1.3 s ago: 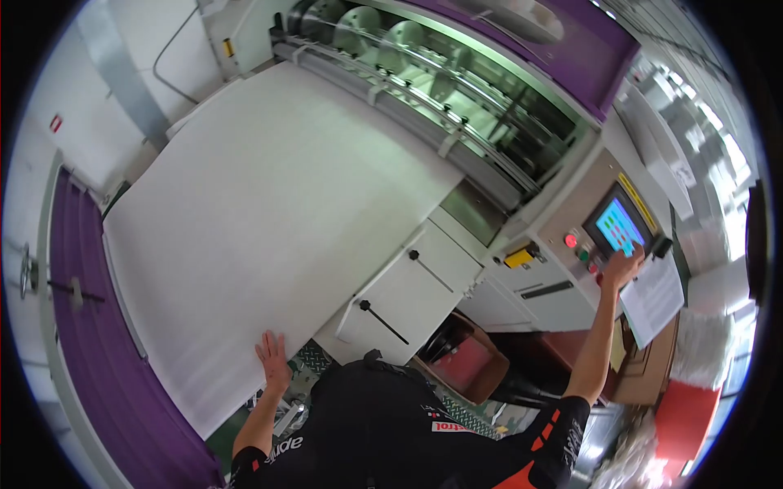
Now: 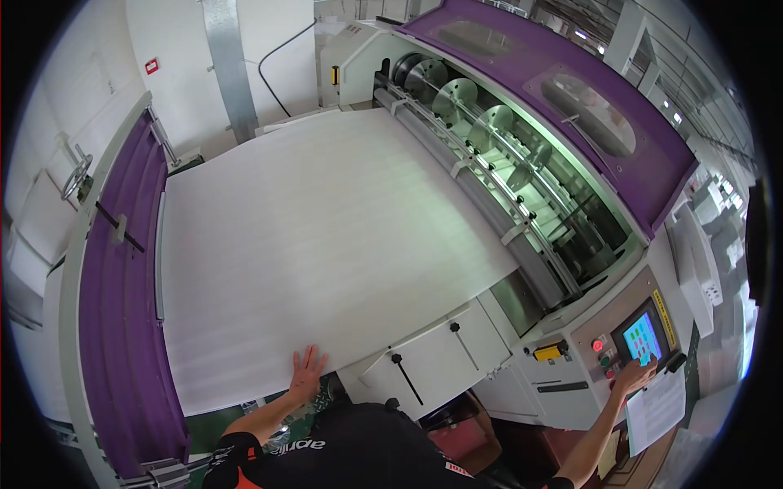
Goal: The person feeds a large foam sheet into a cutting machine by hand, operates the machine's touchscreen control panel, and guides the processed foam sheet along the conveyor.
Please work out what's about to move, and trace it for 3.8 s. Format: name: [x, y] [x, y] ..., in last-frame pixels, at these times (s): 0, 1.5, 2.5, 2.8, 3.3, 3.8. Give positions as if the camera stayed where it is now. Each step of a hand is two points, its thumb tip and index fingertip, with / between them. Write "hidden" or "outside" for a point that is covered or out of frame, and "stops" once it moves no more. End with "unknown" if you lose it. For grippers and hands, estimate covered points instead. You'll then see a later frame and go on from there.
large white foam sheet: [318, 251] [327, 251] [318, 258] [319, 259] [333, 265] [284, 304]
left hand: [317, 381]/[326, 357] [318, 381]/[327, 358] [312, 378]/[323, 356] [309, 382]/[321, 359] [303, 381]/[300, 356] [305, 436]/[301, 418]
right hand: [641, 362]/[652, 357] [642, 362]/[654, 354] [642, 357]/[655, 354] [641, 356]/[654, 355] [640, 360]/[652, 353] [372, 384]/[371, 368]

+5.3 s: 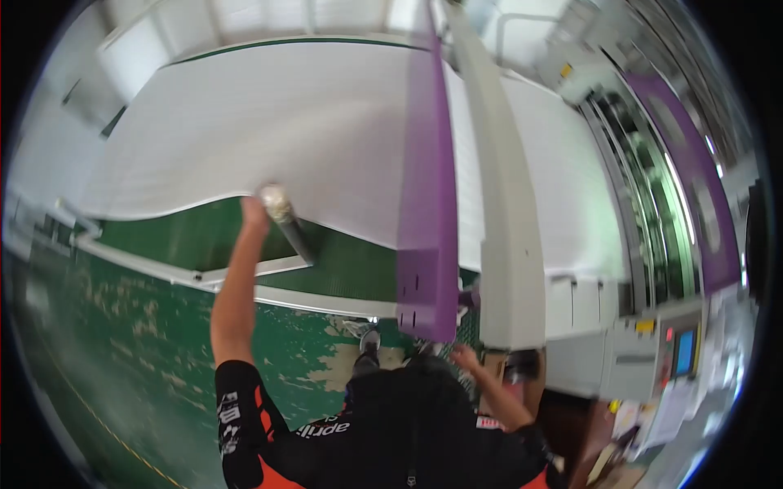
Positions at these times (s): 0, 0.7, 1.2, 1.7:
large white foam sheet: [330, 141] [357, 137] [333, 133] [448, 177]
left hand: [267, 188]/[272, 186] [290, 192]/[297, 188] [262, 219]/[268, 209] [344, 294]/[347, 291]
right hand: [451, 355]/[454, 349] [456, 345]/[460, 344] [448, 370]/[449, 374] [448, 392]/[445, 394]

